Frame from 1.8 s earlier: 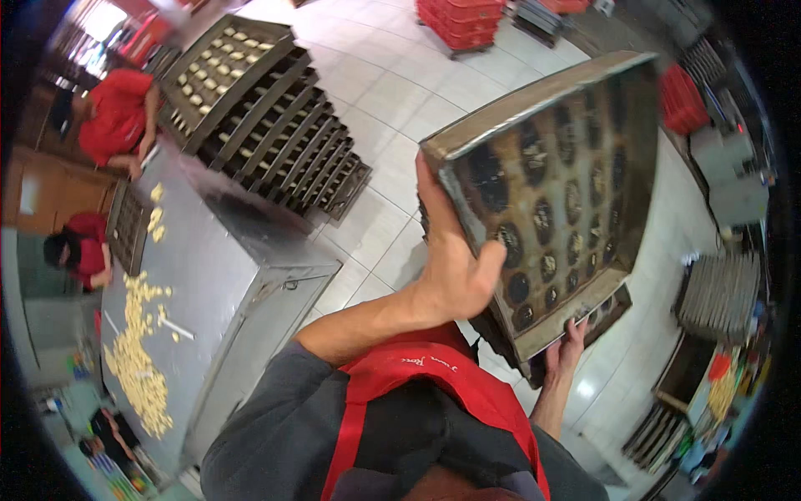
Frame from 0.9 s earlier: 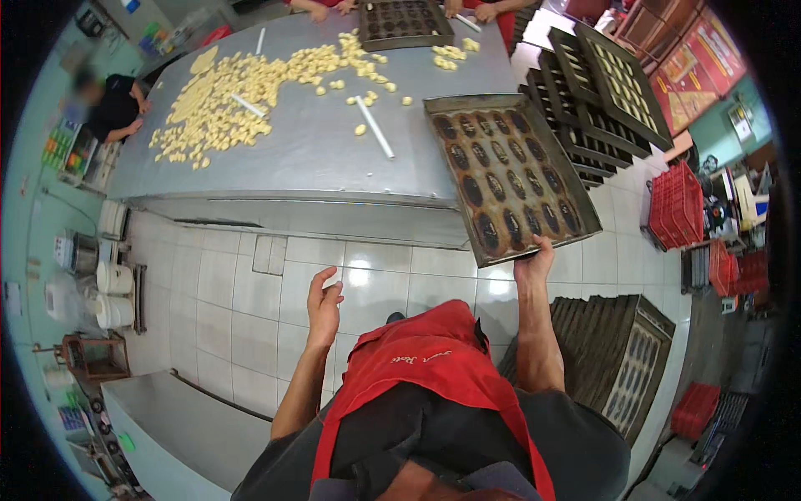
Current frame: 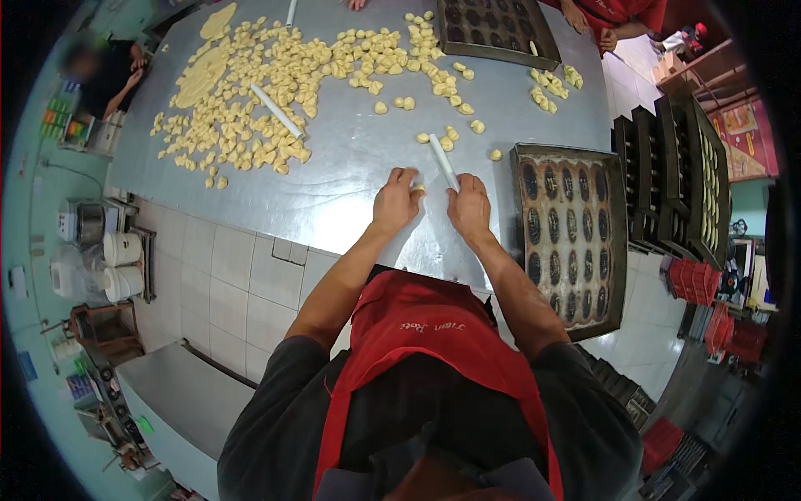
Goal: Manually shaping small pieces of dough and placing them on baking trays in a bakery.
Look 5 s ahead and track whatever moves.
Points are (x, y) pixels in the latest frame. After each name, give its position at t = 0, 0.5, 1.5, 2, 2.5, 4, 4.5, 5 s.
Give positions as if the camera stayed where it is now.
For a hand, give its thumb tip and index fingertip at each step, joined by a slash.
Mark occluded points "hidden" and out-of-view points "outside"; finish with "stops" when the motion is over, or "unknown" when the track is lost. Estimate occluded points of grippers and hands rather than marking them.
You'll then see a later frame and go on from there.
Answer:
white rolling pin: (446, 165) (418, 178) (459, 166) (461, 177) (427, 191) (485, 164) stops
yellow dough piece: (418, 189) (412, 178) (428, 175) (434, 172) (421, 197) hidden hidden (410, 213)
left hand: (418, 192)/(418, 178) (410, 162)/(408, 128) (423, 179)/(427, 160) (427, 187)/(432, 171) (414, 174)/(410, 139) (356, 185)/(353, 164) (358, 186)/(354, 164) (468, 127)/(477, 116)
right hand: (449, 194)/(459, 180) (429, 185)/(436, 164) (465, 199)/(473, 189) (470, 211)/(478, 199) (441, 193)/(442, 175) (391, 234)/(404, 197) (389, 215)/(404, 180) (411, 223)/(415, 197)

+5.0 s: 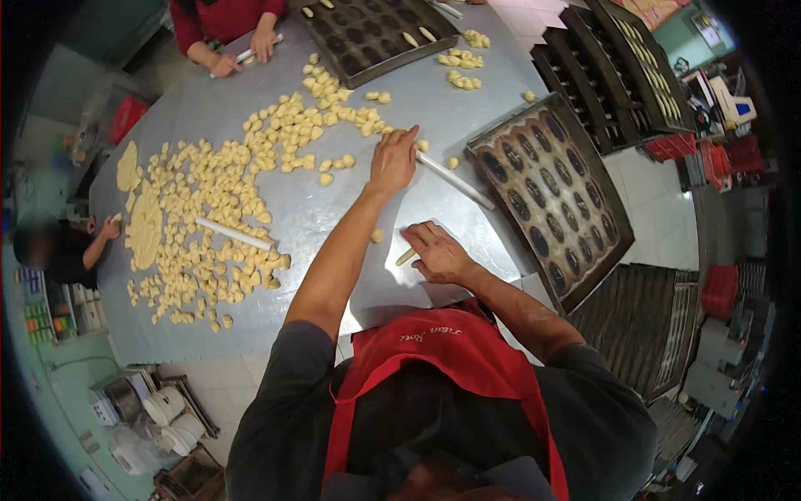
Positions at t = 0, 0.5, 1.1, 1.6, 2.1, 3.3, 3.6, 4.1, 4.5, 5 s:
white rolling pin: (453, 179) (453, 179) (453, 179) (446, 235) (453, 248) (448, 208) (448, 208) (448, 208) (458, 243) (450, 264)
yellow dough piece: (405, 257) (446, 212) (490, 162) stops
yellow dough piece: (422, 145) (403, 225) (405, 235) (428, 230) (424, 234) (441, 215) (445, 210) (507, 146) (514, 153) (514, 153)
yellow dough piece: (403, 179) (403, 179) (403, 179) (403, 179) (403, 179) (376, 206) (368, 214) (417, 248) stops
left hand: (412, 149)/(414, 134) (405, 223)/(399, 217) (407, 235)/(404, 227) (416, 236)/(413, 204) (422, 265)/(419, 235) (405, 180)/(398, 169) (374, 213)/(368, 208) (414, 252)/(412, 238) (422, 262)/(419, 232) (421, 278)/(418, 248)
right hand: (412, 265)/(402, 241) (507, 167)/(520, 150) (482, 164)/(491, 148) (451, 229)/(445, 214) (449, 247)/(450, 232) (404, 254)/(406, 226) (461, 217)/(460, 206) (484, 174)/(490, 160) (450, 242)/(446, 228) (446, 262)/(445, 244)

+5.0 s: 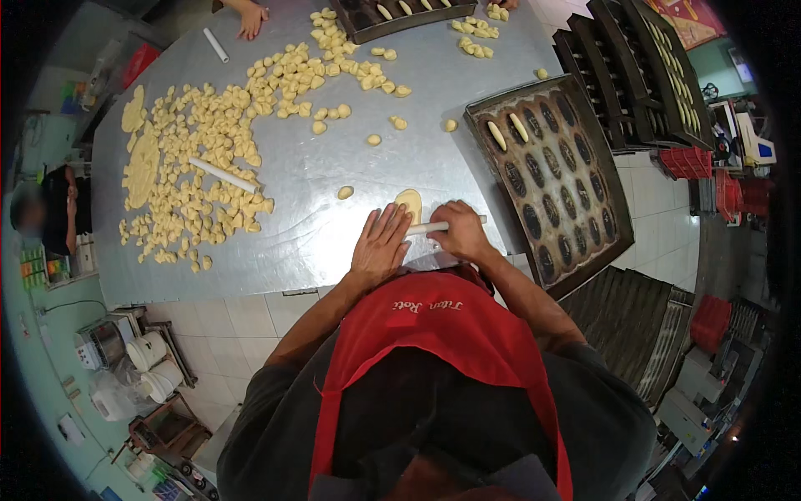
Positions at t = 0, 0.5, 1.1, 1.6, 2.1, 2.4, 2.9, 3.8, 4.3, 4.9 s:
white rolling pin: (432, 227) (447, 162) (447, 162) (447, 162) (447, 162) (441, 183) (421, 219) (423, 174) stops
yellow dough piece: (408, 207) (405, 214) hidden hidden (538, 121) stops
yellow dough piece: (345, 192) (345, 192) (340, 195) (334, 211) (399, 194) (401, 192) (395, 197) (396, 210) (396, 217) (551, 112)
yellow dough piece: (451, 125) (451, 125) (451, 125) (451, 125) (451, 125) (451, 125) (451, 125) (451, 125) (455, 123) (354, 208)
left hand: (404, 239)/(405, 208) (407, 243)/(410, 221) (358, 197)/(352, 185) (338, 211)/(331, 201) (388, 205)/(387, 189) (395, 215)/(397, 188) (393, 228)/(392, 196) (327, 200)/(324, 187) (455, 129)/(454, 117) (355, 205)/(355, 200)
right hand: (433, 227)/(434, 208) (419, 216)/(417, 210) (381, 210)/(386, 186) (508, 143)/(511, 134) (487, 142)/(489, 131) (438, 192)/(438, 179) (416, 221)/(419, 202) (373, 229)/(375, 189) (396, 224)/(396, 208) (551, 119)/(557, 110)

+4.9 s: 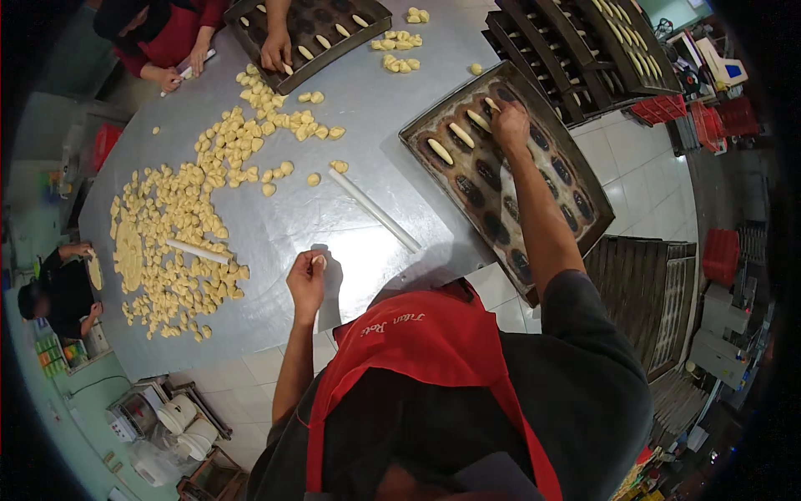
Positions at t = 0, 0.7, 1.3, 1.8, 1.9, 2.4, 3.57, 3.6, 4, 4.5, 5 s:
white rolling pin: (374, 210) (368, 239) (369, 208) (373, 201) (373, 201) (373, 201) (379, 193) (379, 197) (370, 245) (383, 248) (392, 170)
yellow dough piece: (319, 261) (349, 243) (355, 242) (349, 250) (348, 252) (342, 259) (506, 96) stops
yellow dough piece: (339, 165) (339, 165) (339, 165) (339, 165) (339, 165) hidden (349, 242) (351, 242) (350, 250) (348, 246) (355, 258)
left hand: (321, 255)/(320, 251) (341, 242)/(325, 213) (355, 254)/(342, 227) (342, 268)/(336, 258) (308, 265)/(302, 257) (351, 162)/(337, 153) (350, 258)/(347, 239) (352, 264)/(350, 243) (338, 244)/(318, 215) (367, 284)/(355, 256) (361, 287)/(356, 265)
right hand: (495, 110)/(499, 99) (375, 240)/(361, 231) (375, 229)/(366, 215) (336, 241)/(333, 225) (338, 269)/(332, 235) (339, 268)/(334, 243) (388, 199)/(383, 183) (385, 209)/(380, 192) (375, 247)/(362, 235) (382, 249)/(377, 229) (370, 261)/(359, 251)

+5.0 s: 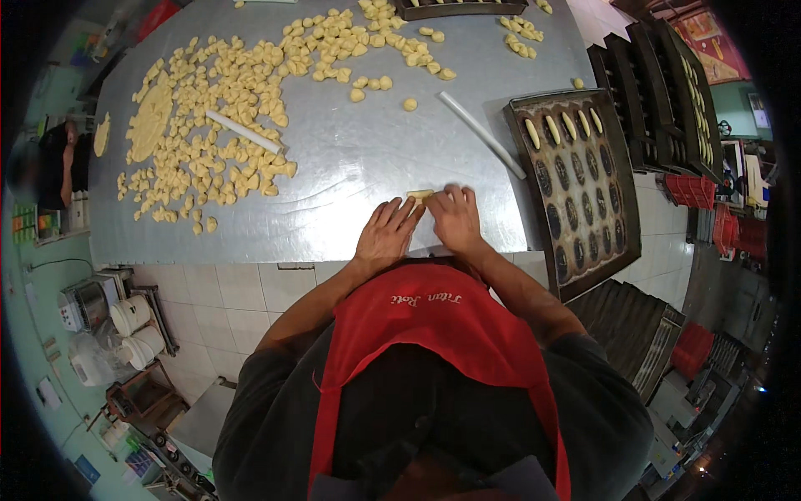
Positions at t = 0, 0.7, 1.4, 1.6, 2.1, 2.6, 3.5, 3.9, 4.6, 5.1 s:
white rolling pin: (482, 134) (482, 134) (482, 134) (482, 134) (445, 186) (454, 195) (503, 135) (503, 135) (503, 135) (473, 163)
yellow dough piece: (421, 195) (490, 184) (548, 176) (545, 173) (548, 179) stops
yellow dough piece: (360, 83) (360, 130) (361, 182) (408, 177) (428, 175) (426, 173) (421, 185) (419, 190) (561, 168) (565, 173)
yellow dough piece: (357, 94) (357, 94) (357, 94) (357, 94) (357, 94) (357, 94) (357, 94) (340, 112) (384, 176) (435, 177)
left hand: (411, 228)/(417, 203) (365, 85)/(359, 76) (358, 182)/(356, 170) (405, 181)/(404, 169) (419, 182)/(417, 148) (419, 216)/(424, 185) (350, 130)/(345, 117) (350, 117)/(344, 105) (384, 178)/(383, 168) (421, 200)/(426, 169)
right hand: (431, 206)/(424, 192) (388, 181)/(402, 152) (550, 184)/(552, 180) (542, 174)/(549, 164) (448, 183)/(449, 165) (444, 197)/(453, 182) (393, 193)/(410, 155) (414, 204)/(420, 175) (561, 171)/(569, 164) (465, 173)/(471, 159)

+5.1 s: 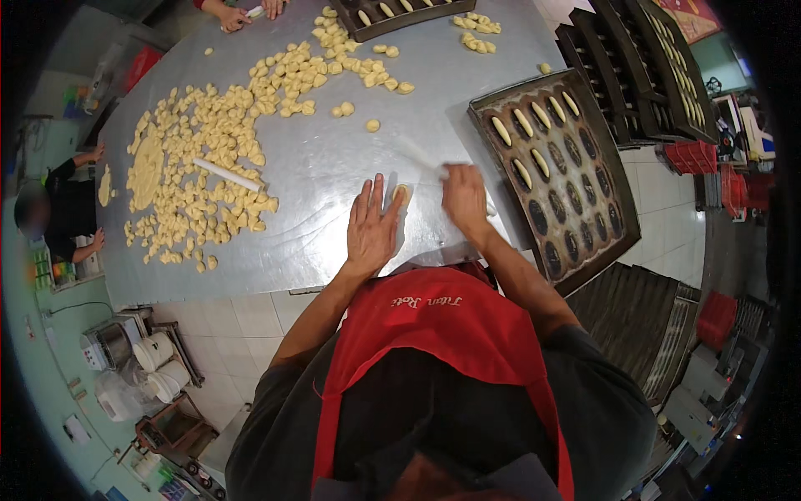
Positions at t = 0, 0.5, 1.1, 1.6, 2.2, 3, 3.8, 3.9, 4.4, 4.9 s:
white rolling pin: (441, 172) (415, 217) (439, 132) (439, 132) (439, 132) (455, 132) (415, 177) (434, 133) stops
yellow dough piece: (403, 193) (398, 196) (402, 204) (420, 189) (444, 170) (558, 153) stops
yellow dough piece: (337, 111) (337, 111) (337, 111) (337, 111) (313, 173) (399, 185) (393, 195) (397, 191) hidden hidden
left hand: (396, 217)/(395, 186) (395, 224)/(387, 189) (400, 243)/(402, 215) (330, 145)/(318, 129) (318, 174)/(310, 171) (389, 207)/(397, 185) (403, 238)/(403, 206) (401, 211)/(395, 185) (373, 216)/(372, 204) (354, 115)/(350, 106)
right hand: (438, 181)/(441, 166) (416, 219)/(419, 200) (418, 216)/(412, 204) (372, 202)/(380, 164) (456, 182)/(459, 171) (451, 153)/(457, 136) (429, 196)/(434, 181) (424, 187)/(425, 171) (376, 190)/(378, 168) (372, 197)/(376, 165)

